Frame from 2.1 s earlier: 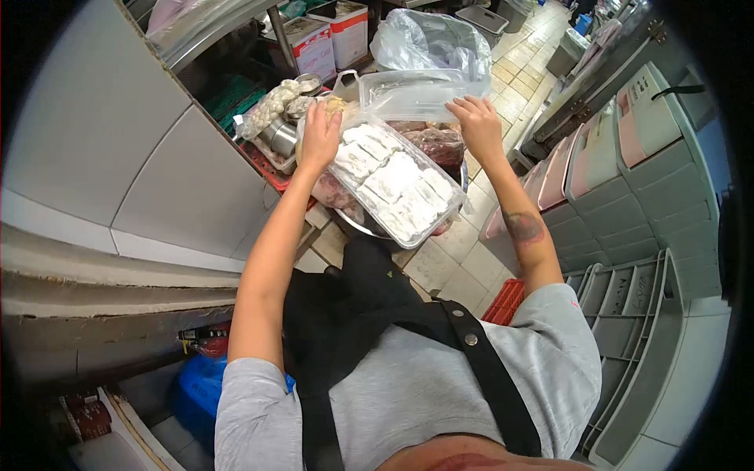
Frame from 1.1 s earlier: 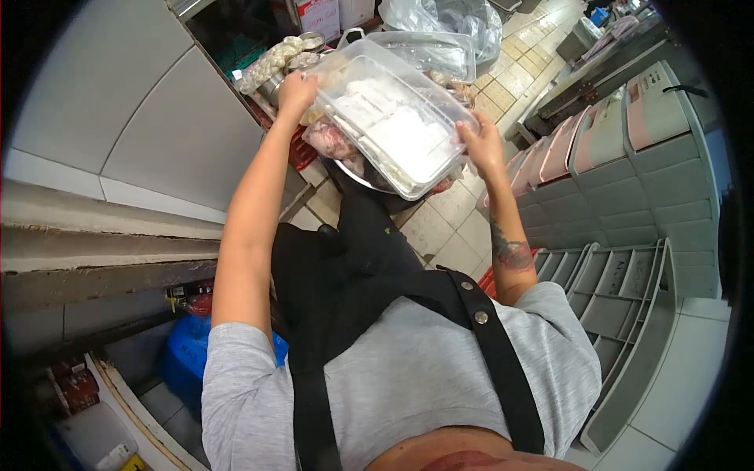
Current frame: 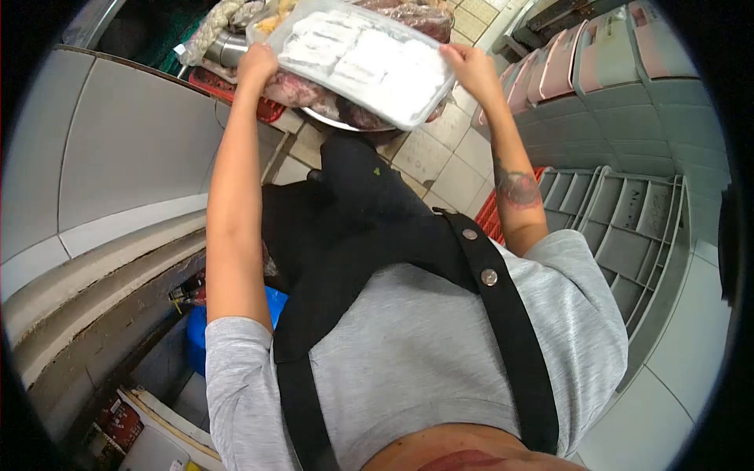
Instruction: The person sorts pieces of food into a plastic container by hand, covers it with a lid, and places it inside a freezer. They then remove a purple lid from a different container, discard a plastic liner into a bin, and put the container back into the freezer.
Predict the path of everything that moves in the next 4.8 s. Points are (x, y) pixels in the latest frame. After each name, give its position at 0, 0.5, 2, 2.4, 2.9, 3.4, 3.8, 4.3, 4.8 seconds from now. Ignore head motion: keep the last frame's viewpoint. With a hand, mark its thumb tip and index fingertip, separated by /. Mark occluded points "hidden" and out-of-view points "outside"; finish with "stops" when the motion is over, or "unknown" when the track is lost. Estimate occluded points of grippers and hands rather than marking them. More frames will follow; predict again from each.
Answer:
clear plastic container of white food pieces: (359, 66) (364, 68) (367, 55) outside hidden hidden hidden hidden hidden
clear plastic lid: (359, 61) (364, 65) (370, 51) outside hidden hidden hidden hidden hidden
left hand: (267, 42)/(263, 52) (257, 71)/(265, 77) (281, 9)/(307, 29) outside unknown
right hand: (441, 46)/(445, 52) (444, 36)/(445, 56) (440, 98)/(429, 83) outside unknown

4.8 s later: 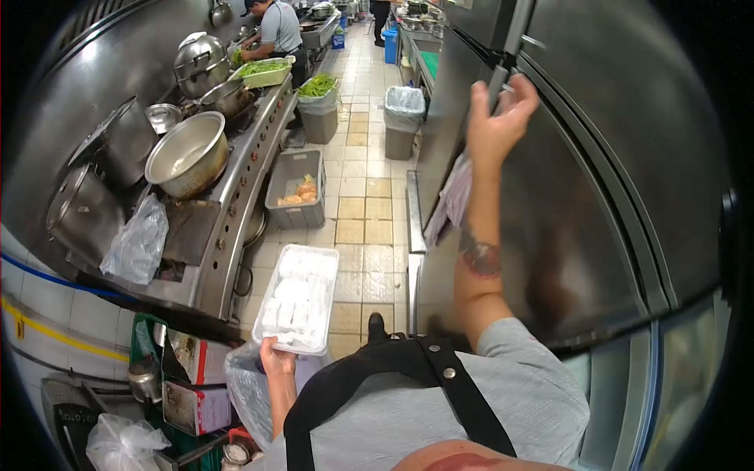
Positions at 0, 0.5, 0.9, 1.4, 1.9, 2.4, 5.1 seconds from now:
clear plastic container of white food pieces: (297, 300) (276, 200) (301, 142) (362, 93) (439, 12) hidden hidden
clear plastic lid: (297, 298) (276, 198) (302, 141) (363, 93) (441, 8) hidden hidden
freezer door: (636, 118) (609, 87) (587, 67) hidden hidden hidden hidden
left hand: (273, 338)/(275, 318) (254, 217)/(257, 212) (279, 142)/(282, 140) (323, 88)/(344, 90) (392, 13)/(417, 12) unknown
right hand: (479, 86)/(518, 79) outside/(528, 3) outside (153, 49)/(100, 57) unknown

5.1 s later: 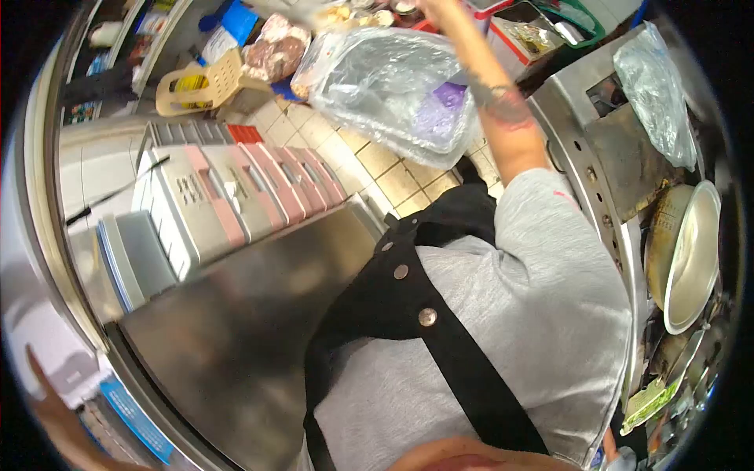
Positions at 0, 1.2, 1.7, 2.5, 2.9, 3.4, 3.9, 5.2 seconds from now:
purple lid: (443, 106) (434, 116) (427, 103) (431, 51) (466, 50) (504, 62) (455, 15) outside
teal food container: hidden hidden (421, 119) (433, 91) (461, 82) (495, 99) (431, 61) (379, 69)
clear plastic wrapping bag: (434, 111) (426, 114) (421, 105) (404, 49) (407, 59) (385, 64) hidden hidden

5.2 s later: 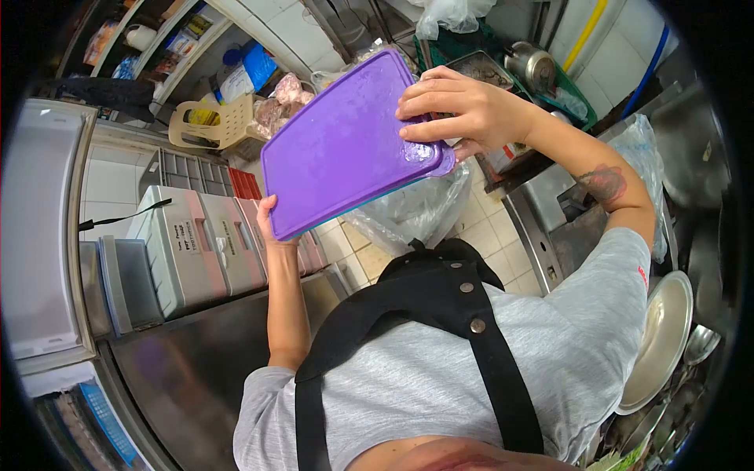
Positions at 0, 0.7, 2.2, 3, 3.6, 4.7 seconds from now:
purple lid: (351, 144) (337, 152) (598, 229) (598, 229) (598, 229) hidden
teal food container: (363, 171) (396, 158) (586, 235) (586, 235) (586, 235) hidden
crumpled bluish plastic bag: (642, 165) (642, 165) (642, 165) (650, 158) (403, 205) hidden
left hand: (269, 198)/(285, 178) (288, 190)/(305, 171) (428, 181)/(427, 175) (371, 225)/(369, 218) (357, 254)/(346, 241) unknown
right hand: (448, 161)/(412, 133) (391, 100)/(393, 85) (607, 295)/(602, 299) (658, 173)/(664, 174) (417, 206)/(413, 203) unknown

